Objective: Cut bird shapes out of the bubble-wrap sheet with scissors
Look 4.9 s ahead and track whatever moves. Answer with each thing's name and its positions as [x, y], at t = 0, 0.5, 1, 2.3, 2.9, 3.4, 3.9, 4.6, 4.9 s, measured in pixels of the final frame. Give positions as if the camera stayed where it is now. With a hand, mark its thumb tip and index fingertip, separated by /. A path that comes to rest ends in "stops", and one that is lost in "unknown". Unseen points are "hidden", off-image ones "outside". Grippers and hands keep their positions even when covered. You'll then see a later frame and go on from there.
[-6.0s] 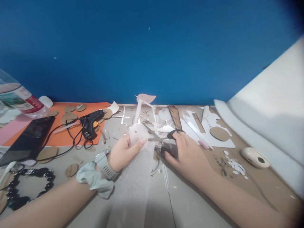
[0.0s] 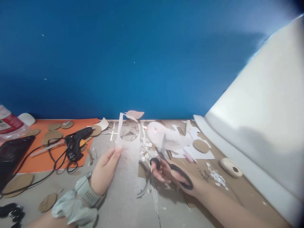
black-handled scissors: [161, 156] [152, 158] [159, 152] [152, 158] [151, 154] [151, 154] [150, 155] stops
bubble-wrap sheet: [124, 184] [122, 195] [122, 191] [122, 199] [119, 199] [118, 200] stops
white bird cutout: [164, 137] [133, 155] [144, 144] [130, 159] [126, 154] [126, 154] [126, 155] [127, 156] [127, 157]
left hand: [122, 147]/[126, 151] [119, 150]/[129, 153] [122, 148]/[125, 155] [131, 158]/[125, 166] [125, 151]/[126, 156] [127, 152]/[128, 153] [130, 155]/[129, 155] [132, 157]/[130, 160] [133, 159]/[132, 163]
right hand: [169, 170]/[153, 169] [159, 165]/[158, 154] [162, 160]/[164, 147] [157, 166]/[157, 155] [158, 164]/[159, 152] [158, 164]/[159, 153] [158, 165]/[159, 154] stops

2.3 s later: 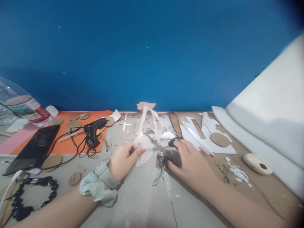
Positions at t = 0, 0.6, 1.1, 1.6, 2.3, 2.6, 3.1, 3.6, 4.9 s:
bubble-wrap sheet: [137, 184] [134, 183] [133, 184] [134, 184] [134, 185] [133, 185] [127, 185] stops
white bird cutout: [143, 149] [139, 144] [139, 144] [139, 145] [140, 146] [140, 147] [140, 148] [138, 145] [137, 144]
left hand: [144, 147]/[139, 155] [138, 141]/[138, 146] [140, 142]/[141, 143] [143, 145]/[142, 145] [145, 147]/[143, 149] [146, 149]/[145, 153] [146, 151]/[144, 157] [143, 146]/[143, 148] [142, 146]/[139, 151]

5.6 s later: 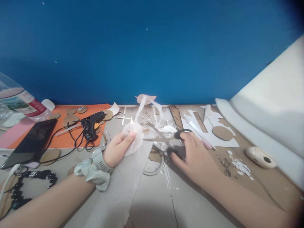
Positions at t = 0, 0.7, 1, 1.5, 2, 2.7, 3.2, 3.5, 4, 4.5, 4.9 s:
black-handled scissors: [165, 140] [164, 141] [164, 141] [165, 140] [164, 140] [169, 135] [168, 137] [170, 135] [170, 136] stops
white bird cutout: [134, 136] [135, 138] [136, 138] [136, 141] [136, 141] [139, 139] [137, 135] [139, 135] stops
left hand: [135, 132]/[137, 139] [139, 133]/[139, 143] [140, 134]/[141, 128] [145, 152]/[145, 127] [144, 148]/[147, 127] [143, 147]/[144, 132] [137, 139]/[145, 131] [137, 139]/[147, 131] [136, 140]/[147, 132] [136, 140]/[147, 132] [131, 141]/[145, 130]
right hand: [174, 149]/[176, 138] [173, 151]/[175, 140] [173, 151]/[174, 140] [174, 150]/[175, 140] [174, 150]/[175, 139] [175, 146]/[177, 134] [175, 148]/[177, 136] [177, 146]/[181, 133] stops

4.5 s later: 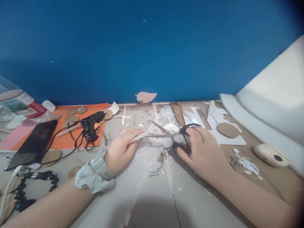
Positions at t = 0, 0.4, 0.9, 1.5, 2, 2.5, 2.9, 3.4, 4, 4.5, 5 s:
black-handled scissors: [171, 136] [170, 136] [167, 138] [168, 139] [166, 138] [165, 143] [167, 150] [167, 153] [165, 153] [163, 151] [163, 140]
white bird cutout: [140, 135] [140, 134] [140, 135] [138, 134] [136, 131] [137, 133] [137, 134] [136, 134] [135, 133] [136, 131] [133, 133]
left hand: [136, 139]/[147, 131] [131, 141]/[145, 129] [133, 142]/[147, 131] [137, 133]/[137, 138] [134, 134]/[133, 133] [140, 139]/[141, 142] [143, 136]/[145, 142] [142, 135]/[142, 143] [137, 133]/[142, 137] [136, 133]/[138, 133] [135, 131]/[136, 132]
right hand: [178, 145]/[183, 132] [178, 146]/[182, 133] [176, 148]/[178, 135] [176, 148]/[180, 135] [174, 148]/[176, 137] [175, 153]/[174, 140] [182, 168]/[191, 169] [178, 167]/[189, 172] [177, 169]/[186, 175] [175, 164]/[177, 164] [173, 152]/[175, 140]

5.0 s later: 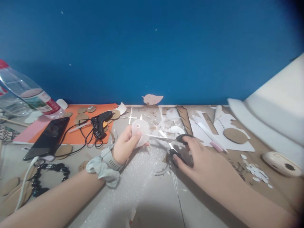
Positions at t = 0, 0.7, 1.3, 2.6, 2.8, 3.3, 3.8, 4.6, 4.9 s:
black-handled scissors: [169, 141] [170, 140] [173, 142] [178, 144] [179, 143] [183, 141] [181, 139] [178, 137] [177, 137]
white bird cutout: [141, 132] [139, 135] [138, 135] [139, 137] [139, 138] [143, 136] [142, 134] stops
left hand: [143, 131]/[143, 132] [140, 131]/[143, 144] [140, 130]/[141, 147] [142, 134]/[143, 145] [142, 134]/[142, 147] [145, 133]/[148, 136] [145, 131]/[147, 139] [144, 128]/[144, 132] [144, 132]/[143, 136]
right hand: [179, 153]/[182, 142] [181, 152]/[184, 138] [190, 151]/[185, 142] [193, 149]/[190, 146] [196, 147]/[192, 145] [196, 144]/[197, 141] [192, 140]/[194, 136] [190, 141]/[192, 135] [188, 141]/[190, 135]

